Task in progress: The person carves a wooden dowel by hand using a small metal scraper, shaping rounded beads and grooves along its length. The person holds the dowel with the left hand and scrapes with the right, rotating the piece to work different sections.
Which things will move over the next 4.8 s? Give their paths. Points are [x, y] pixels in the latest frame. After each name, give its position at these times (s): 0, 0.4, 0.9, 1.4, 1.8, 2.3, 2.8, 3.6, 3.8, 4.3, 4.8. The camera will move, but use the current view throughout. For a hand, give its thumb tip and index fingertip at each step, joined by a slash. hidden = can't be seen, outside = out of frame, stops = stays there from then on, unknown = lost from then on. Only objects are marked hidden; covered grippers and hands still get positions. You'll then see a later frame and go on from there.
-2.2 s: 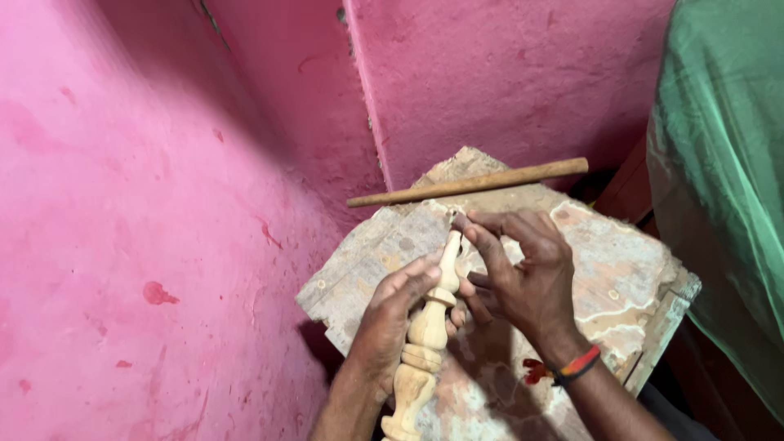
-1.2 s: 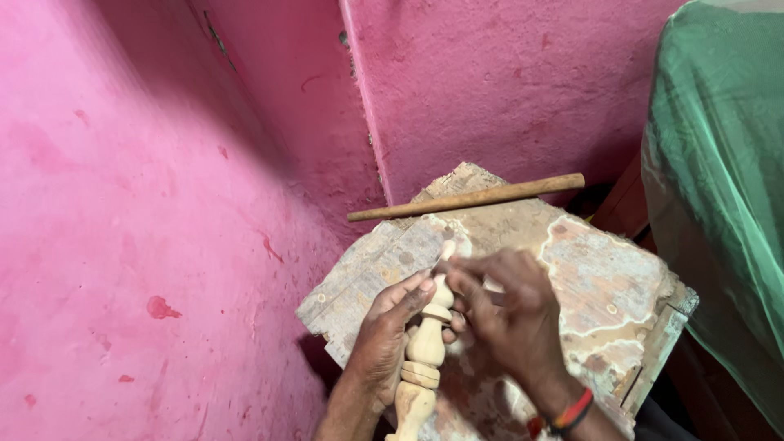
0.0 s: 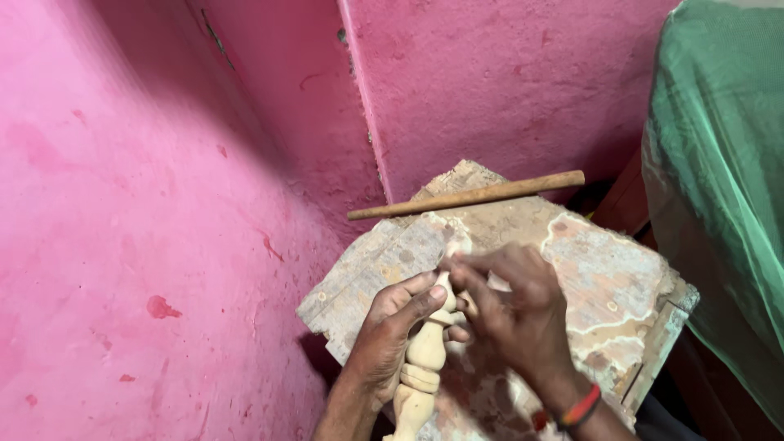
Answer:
pale carved wooden spindle: [420, 377] [422, 374] [420, 380] [422, 378] [423, 379] [425, 378] [421, 372] [427, 360] [414, 353] [407, 349] [409, 373]
small rolled piece of sandpaper: [445, 263] [439, 261] [440, 270] [457, 236] [440, 267] [450, 248] [448, 238] hidden hidden hidden hidden
left hand: [439, 286]/[458, 280] [450, 296]/[459, 276] [454, 296]/[452, 273] [446, 287]/[460, 278] [437, 277]/[456, 272] [427, 279]/[454, 269] [429, 279]/[453, 269] [375, 239]/[397, 247] [348, 228]/[372, 253] [334, 250]/[342, 249] [276, 220]/[288, 242]
right hand: [461, 266]/[462, 254] [452, 275]/[457, 263] [455, 272]/[455, 256] [461, 280]/[460, 244] [454, 272]/[458, 253] [462, 262]/[462, 251] [458, 257]/[460, 251] [475, 289]/[449, 291] [458, 285]/[437, 320] [410, 399]/[420, 387] [436, 412]/[423, 408]

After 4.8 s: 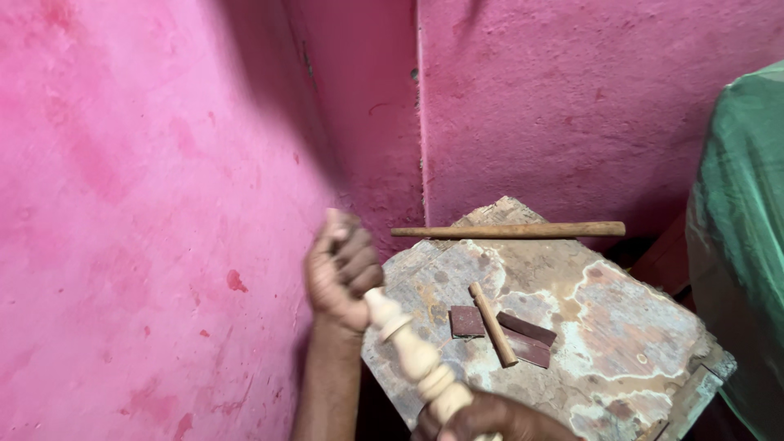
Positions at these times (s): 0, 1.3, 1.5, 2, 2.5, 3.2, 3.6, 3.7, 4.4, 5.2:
pale carved wooden spindle: [435, 381] [447, 355] [451, 344] [471, 318] [448, 332] [478, 361] [473, 363] [476, 362] [470, 366] [470, 368]
small rolled piece of sandpaper: hidden hidden hidden [493, 351] [527, 265] [505, 268] [503, 265] [511, 253] [502, 274] [496, 275]
left hand: [333, 216]/[342, 237] [372, 244]/[367, 267] [371, 236]/[398, 252] [464, 267]/[466, 254] [441, 266]/[460, 276] [491, 291]/[500, 267] [511, 313]/[496, 268] [511, 312]/[497, 270] [504, 310]/[503, 276] [500, 305]/[499, 276]
right hand: [458, 423]/[443, 418] [449, 403]/[464, 400] [446, 391]/[455, 391] [459, 363]/[469, 361] [532, 281]/[537, 250] [522, 269]/[521, 249] [515, 280]/[515, 261] stops

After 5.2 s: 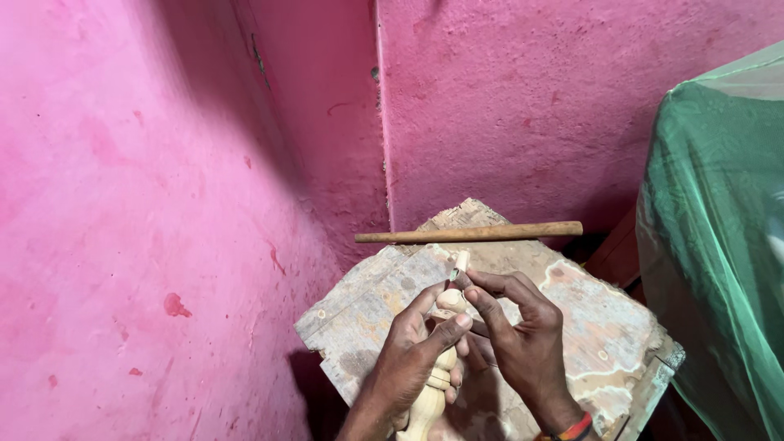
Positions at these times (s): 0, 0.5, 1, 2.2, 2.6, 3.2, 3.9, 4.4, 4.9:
pale carved wooden spindle: [437, 377] [438, 377] [433, 373] [427, 387] [424, 389] [424, 386] stops
small rolled piece of sandpaper: [459, 279] [472, 262] [473, 255] [464, 262] [455, 291] [454, 290] [462, 260] [456, 282] [455, 287]
left hand: [464, 311]/[462, 280] [463, 312]/[468, 282] [452, 307]/[463, 301] [445, 303]/[460, 301] [443, 305]/[464, 292] [444, 305]/[464, 298] [452, 315]/[458, 285] [455, 316]/[461, 286] [449, 308]/[457, 281]
right hand: [478, 284]/[476, 267] [482, 283]/[481, 265] [479, 284]/[478, 269] [475, 286]/[473, 274] [473, 292]/[470, 280] [467, 293]/[467, 282] [451, 309]/[463, 276] [473, 294]/[473, 279] [474, 292]/[476, 277]

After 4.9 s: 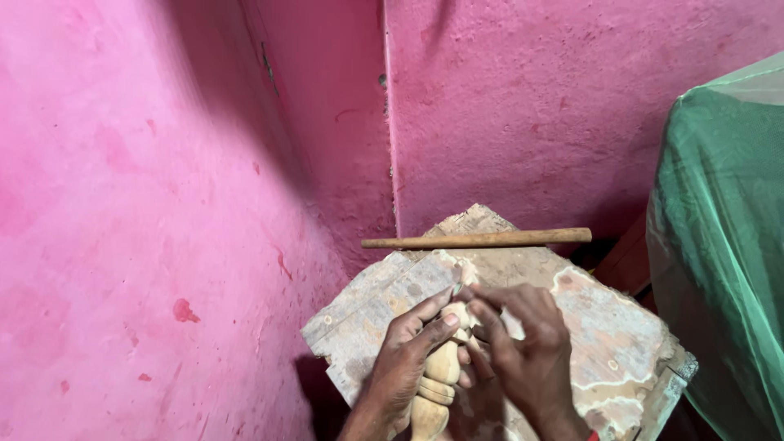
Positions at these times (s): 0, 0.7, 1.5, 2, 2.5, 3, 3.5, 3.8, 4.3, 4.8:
pale carved wooden spindle: [436, 391] [436, 390] [435, 399] [437, 401] [433, 394] [430, 397] [436, 398] [434, 404] [448, 404] [430, 395]
small rolled piece of sandpaper: [462, 293] [467, 277] [459, 297] [472, 280] [465, 276] [459, 295] [469, 285] [473, 283] [466, 272] [448, 298]
left hand: [456, 314]/[463, 287] [462, 320]/[464, 288] [459, 318]/[470, 292] [458, 317]/[463, 290] [455, 310]/[460, 297] [458, 313]/[468, 307] [454, 308]/[471, 310] [450, 310]/[472, 316] [472, 329]/[478, 306] [443, 312]/[463, 294]
right hand: [481, 298]/[483, 283] [480, 298]/[482, 281] [478, 299]/[478, 284] [478, 297]/[477, 284] [476, 303]/[476, 284] [477, 302]/[474, 284] [477, 296]/[477, 280] [480, 296]/[480, 278] [475, 299]/[476, 280] [464, 306]/[466, 289]

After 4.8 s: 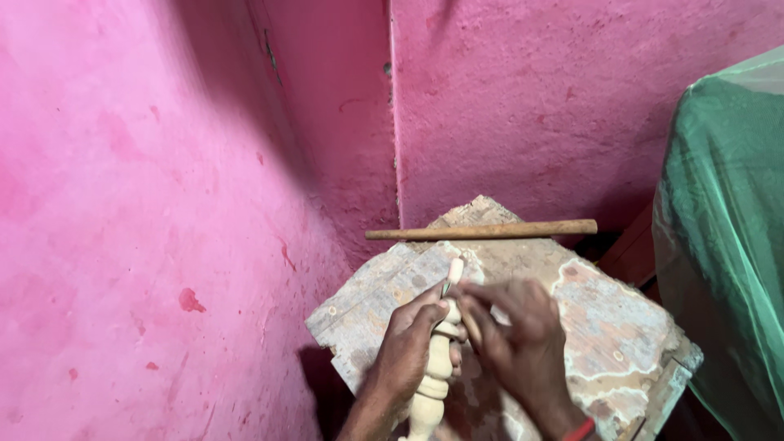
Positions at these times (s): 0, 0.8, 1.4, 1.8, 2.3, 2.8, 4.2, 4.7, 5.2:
pale carved wooden spindle: [432, 387] [435, 386] [436, 385] [433, 379] [437, 389] [442, 391] [430, 411] [431, 411] [419, 382]
small rolled piece of sandpaper: [451, 290] [455, 295] [460, 290] [464, 271] [458, 291] [474, 267] [488, 277] [474, 287] [430, 344]
left hand: [446, 304]/[466, 287] [466, 314]/[462, 288] [467, 311]/[463, 281] [453, 303]/[467, 284] [460, 302]/[471, 289] [465, 308]/[470, 287] [436, 286]/[460, 296] [401, 273]/[428, 294] [346, 272]/[361, 304]
right hand: [467, 299]/[469, 282] [475, 298]/[474, 281] [481, 294]/[482, 277] [476, 293]/[477, 276] [477, 294]/[477, 276] [482, 290]/[482, 271] [494, 291]/[488, 274] [488, 295]/[472, 290] [440, 328]/[409, 351]

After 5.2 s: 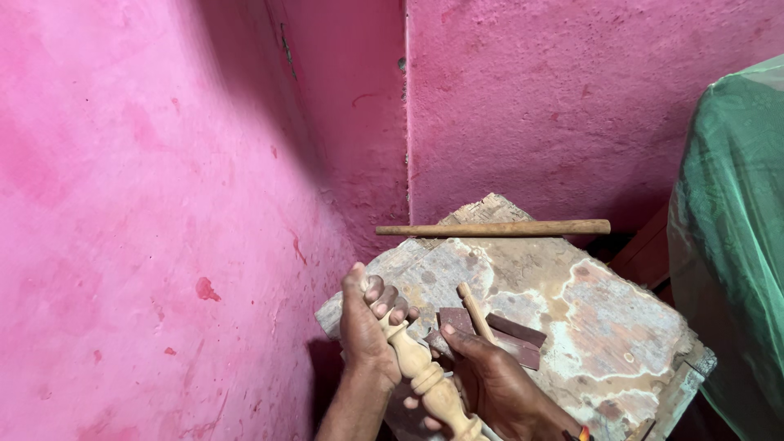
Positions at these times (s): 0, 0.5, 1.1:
pale carved wooden spindle: [428, 379] [452, 364] [424, 313]
small rolled piece of sandpaper: [439, 342] [456, 335] [490, 296]
left hand: [357, 267]/[372, 300] [343, 270]/[376, 278] [419, 271]/[427, 256]
right hand: [449, 326]/[417, 348] [464, 320]/[438, 353] [506, 286]/[476, 306]

